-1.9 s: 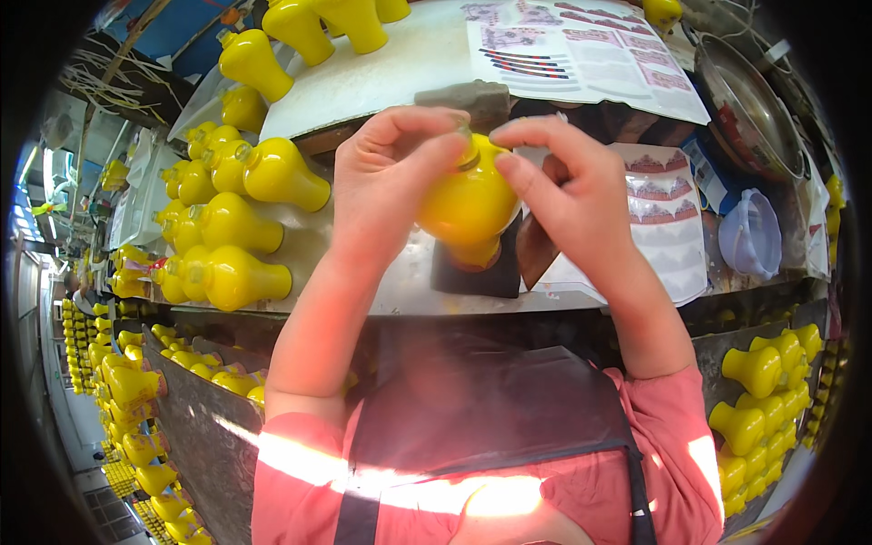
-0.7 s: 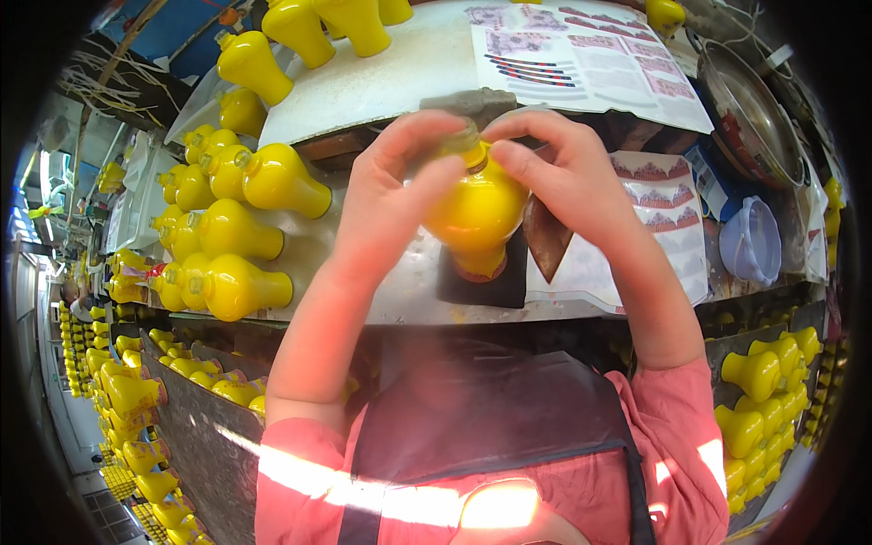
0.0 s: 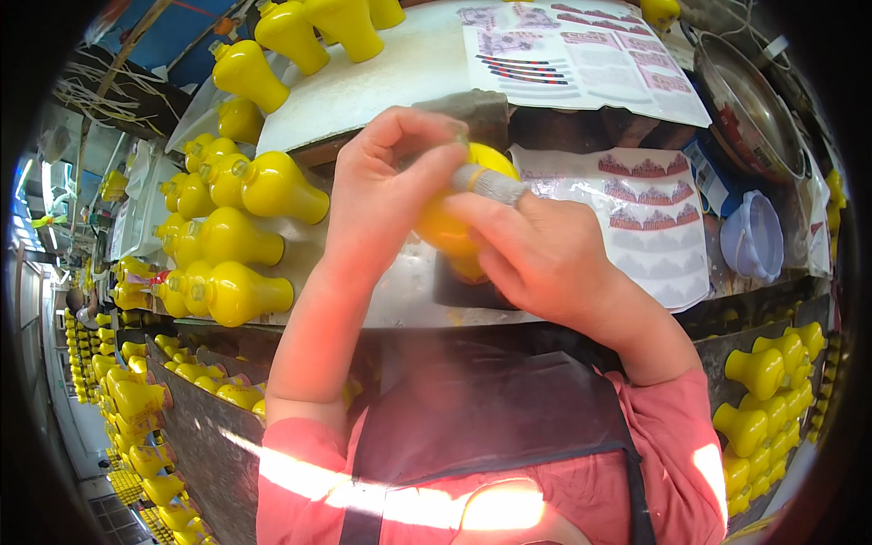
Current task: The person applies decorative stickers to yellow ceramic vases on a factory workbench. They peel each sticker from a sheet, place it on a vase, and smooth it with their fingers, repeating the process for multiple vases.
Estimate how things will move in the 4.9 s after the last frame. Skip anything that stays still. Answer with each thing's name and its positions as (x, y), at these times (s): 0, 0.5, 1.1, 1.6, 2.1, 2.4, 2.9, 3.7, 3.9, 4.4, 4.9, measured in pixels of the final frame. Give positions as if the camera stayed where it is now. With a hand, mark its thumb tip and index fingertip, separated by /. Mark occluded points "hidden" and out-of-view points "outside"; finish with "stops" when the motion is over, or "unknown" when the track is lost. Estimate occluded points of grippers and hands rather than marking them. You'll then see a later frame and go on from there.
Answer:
yellow ceramic vase: (463, 211) (462, 212) (468, 215) (466, 210) (464, 219) (463, 220) (459, 220) (464, 226) (469, 229) (476, 262) (156, 463)
brown scraper: (530, 266) (522, 286) (539, 234) (529, 254) (524, 272) (527, 272) (516, 288) (527, 292) (526, 304) (572, 287) (505, 219)
left hand: (455, 150)/(446, 135) (451, 149)/(442, 133) (454, 172)/(457, 129) (456, 135)/(460, 127) (457, 158)/(454, 150) (457, 171)/(446, 149) (441, 171)/(440, 154) (438, 197)/(421, 180) (448, 198)/(423, 184) (447, 263)/(414, 260) (110, 417)/(111, 416)
right hand: (493, 232)/(459, 201) (492, 223)/(476, 211) (476, 164)/(488, 148) (502, 161)/(489, 139) (513, 194)/(491, 177) (500, 210)/(485, 185) (497, 223)/(472, 209) (488, 189)/(485, 182) (503, 214)/(488, 188) (477, 223)/(455, 191) (374, 143)/(351, 150)

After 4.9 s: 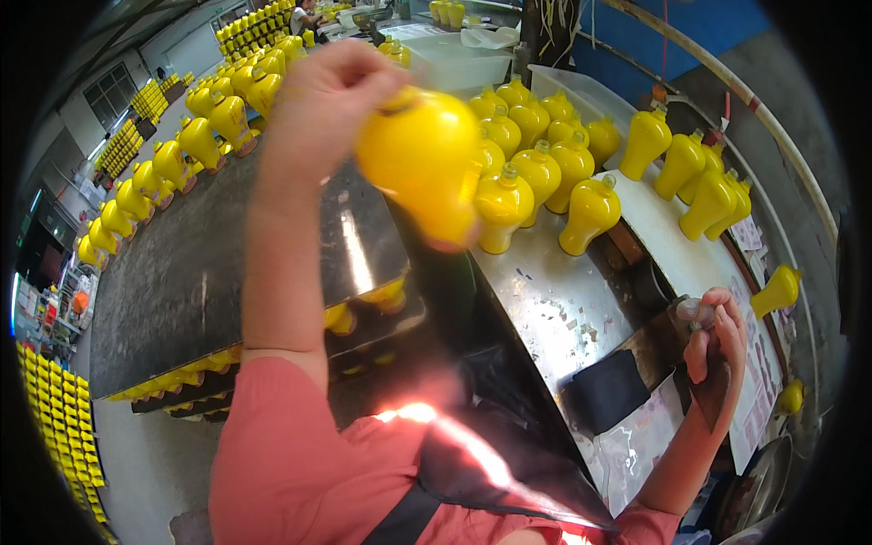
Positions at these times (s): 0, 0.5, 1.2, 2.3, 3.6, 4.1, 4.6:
yellow ceramic vase: (422, 161) (258, 129) (309, 91) hidden hidden hidden hidden
yellow ceramic vase: (590, 214) (590, 214) (590, 214) (641, 360) (649, 347) (667, 352) (667, 352)
brown scraper: (711, 386) (704, 357) (684, 374) (637, 422) (600, 495) (595, 506) (589, 521)
red patterned decal strip: (696, 470) (696, 470) (696, 470) (696, 470) (676, 478) (654, 497) (656, 480)
left hand: (400, 76)/(399, 77) (236, 86)/(228, 94) (395, 54)/(400, 41) (697, 317)/(694, 309) (646, 360)/(649, 313) (642, 419)/(672, 398) (620, 469)/(644, 457)
right hand: (724, 312)/(708, 296) (710, 299)/(699, 294) (687, 318)/(676, 314) (659, 367)/(673, 359) (634, 480)/(650, 472) (586, 502)/(617, 495) (630, 490)/(630, 477)

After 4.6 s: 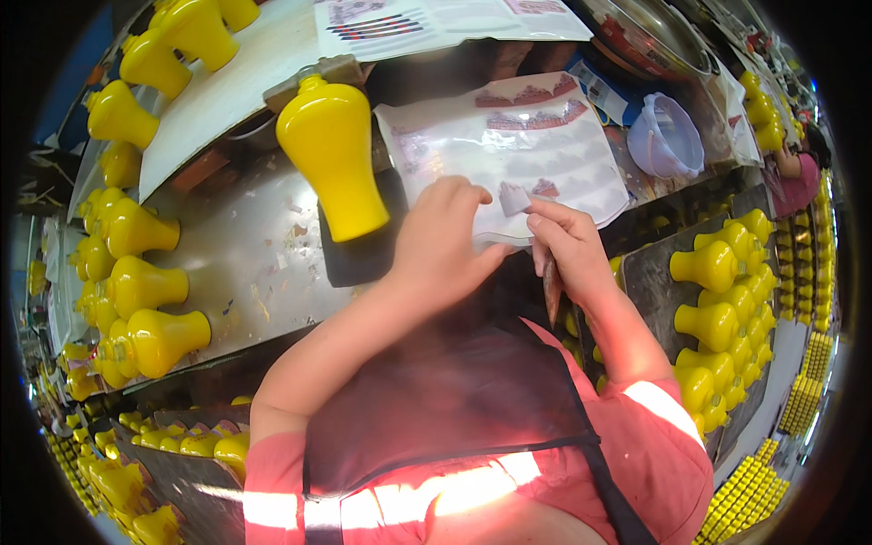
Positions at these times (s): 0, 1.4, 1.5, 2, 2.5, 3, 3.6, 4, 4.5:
brown scraper: (552, 289) (468, 229) (459, 234) (435, 262) (436, 260) (425, 300) (422, 298) (428, 300) (363, 173)
red patterned decal strip: (530, 195) (379, 222) (384, 219) (380, 227) (380, 227) (382, 216) stops
left hand: (491, 238)/(485, 202) (328, 223)/(297, 193) (354, 220)/(318, 185) (354, 225)/(320, 189) (352, 222)/(319, 186) (354, 215)/(328, 185) (354, 214)/(321, 183) (350, 216)/(326, 184) (355, 222)/(328, 182)
right hand: (531, 222)/(513, 211) (419, 181)/(414, 155) (404, 184)/(405, 136) (386, 223)/(395, 148) (395, 221)/(396, 148) (416, 245)/(390, 194) (417, 245)/(397, 185) (413, 230)/(400, 178) (375, 191)/(353, 166)

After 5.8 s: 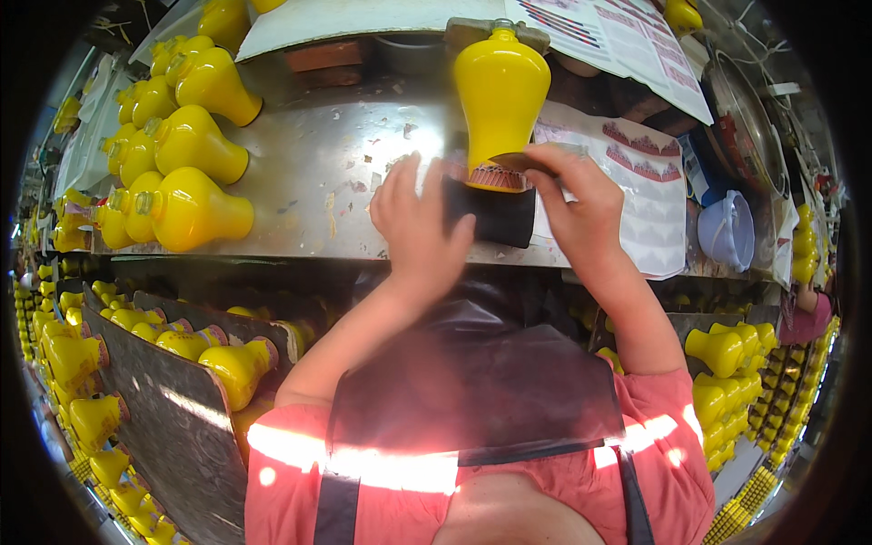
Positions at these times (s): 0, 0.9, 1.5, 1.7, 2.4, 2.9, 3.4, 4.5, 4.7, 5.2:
yellow ceramic vase: (501, 104) (508, 104) (504, 99) (502, 98) (499, 92) (496, 86) (496, 85) (499, 91) (501, 95) (504, 98)
brown scraper: (520, 162) (530, 249) (519, 227) (515, 222) (514, 216) (513, 210) (516, 211) (524, 221) (526, 226) (532, 241)
red patterned decal strip: (496, 176) (510, 172) (507, 165) (498, 162) (497, 145) (495, 136) (495, 136) (502, 149) (504, 156) (508, 169)
left hand: (467, 220)/(440, 161) (497, 226)/(476, 169) (495, 216)/(476, 156) (491, 215)/(469, 152) (493, 191)/(458, 135) (486, 168)/(458, 118) (497, 157)/(476, 113) (499, 171)/(473, 124) (501, 178)/(481, 134) (499, 190)/(482, 131)
right hand: (535, 167)/(531, 145) (523, 203)/(548, 138) (504, 178)/(537, 108) (496, 175)/(532, 104) (493, 161)/(532, 90) (494, 156)/(529, 87) (494, 157)/(530, 88) (502, 170)/(533, 96) (504, 175)/(536, 99) (510, 183)/(546, 108)

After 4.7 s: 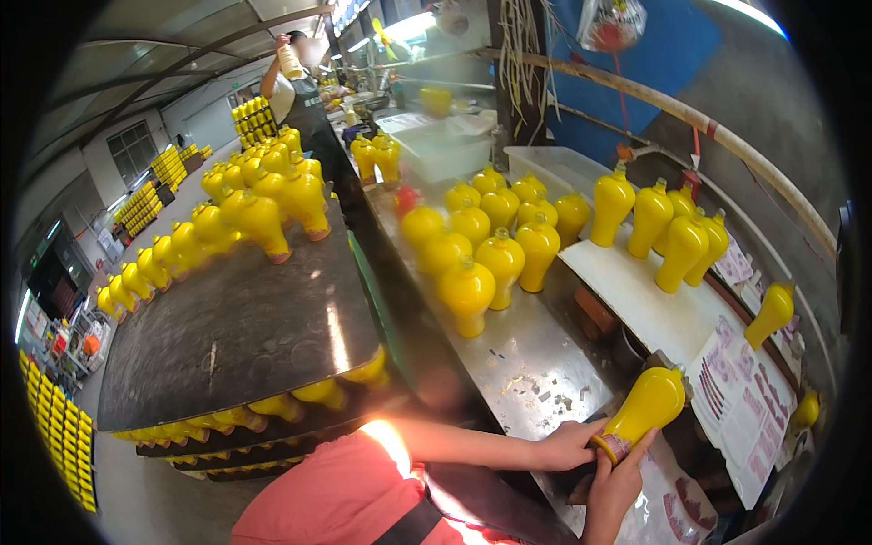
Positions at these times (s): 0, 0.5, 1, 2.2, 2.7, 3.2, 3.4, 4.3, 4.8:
brown scraper: (582, 489) (578, 495) (585, 498) (582, 500) (583, 494) (582, 493) (581, 495) (579, 505) (556, 503)
left hand: (599, 454)/(615, 424) (593, 457)/(618, 420) (595, 458)/(629, 416) (598, 451)/(616, 402) (605, 446)/(616, 401) (603, 452)/(617, 401) (603, 453)/(618, 401) (600, 445)/(615, 406) (592, 459)/(626, 421)
right hand: (603, 453)/(657, 426) (601, 457)/(657, 435) (602, 459)/(654, 434) (603, 460)/(637, 445) (610, 455)/(643, 440) (604, 450)/(643, 437) (604, 453)/(642, 439) (609, 465)/(603, 472) (588, 486)/(605, 449)

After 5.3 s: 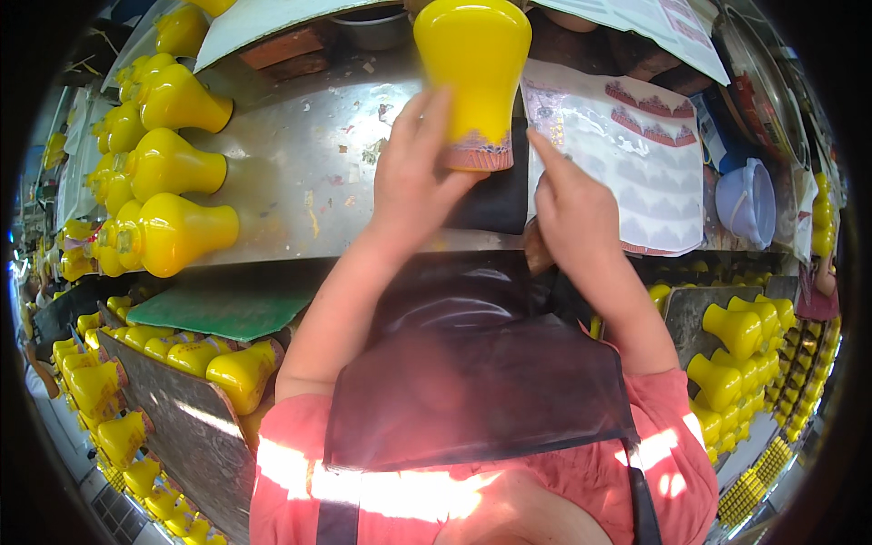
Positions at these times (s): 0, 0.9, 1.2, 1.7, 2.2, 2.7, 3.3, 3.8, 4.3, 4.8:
brown scraper: (537, 248) (510, 221) (573, 201) (582, 192) (595, 178) (616, 157) (224, 233) (397, 114) (467, 52) (499, 45)
small white and blue packet: (710, 138) (710, 138) (710, 138) (704, 126) (713, 128) outside (59, 182) (53, 246) (67, 280) (103, 271)
left hand: (482, 172)/(447, 88) (455, 148)/(418, 83) (418, 134)/(394, 89) (371, 128)/(382, 99) (407, 133)/(421, 120) (432, 18)/(417, 5) (55, 218)/(52, 189) (51, 268)/(48, 248) (72, 299)/(72, 279) (109, 297)/(112, 278)
right hand: (538, 185)/(526, 129) (487, 144)/(481, 129) (580, 131)/(576, 122) (705, 169)/(702, 161) (719, 146)/(717, 144) (573, 49)/(587, 50) (145, 196)/(93, 208) (310, 79)/(268, 65) (399, 10)/outside outside

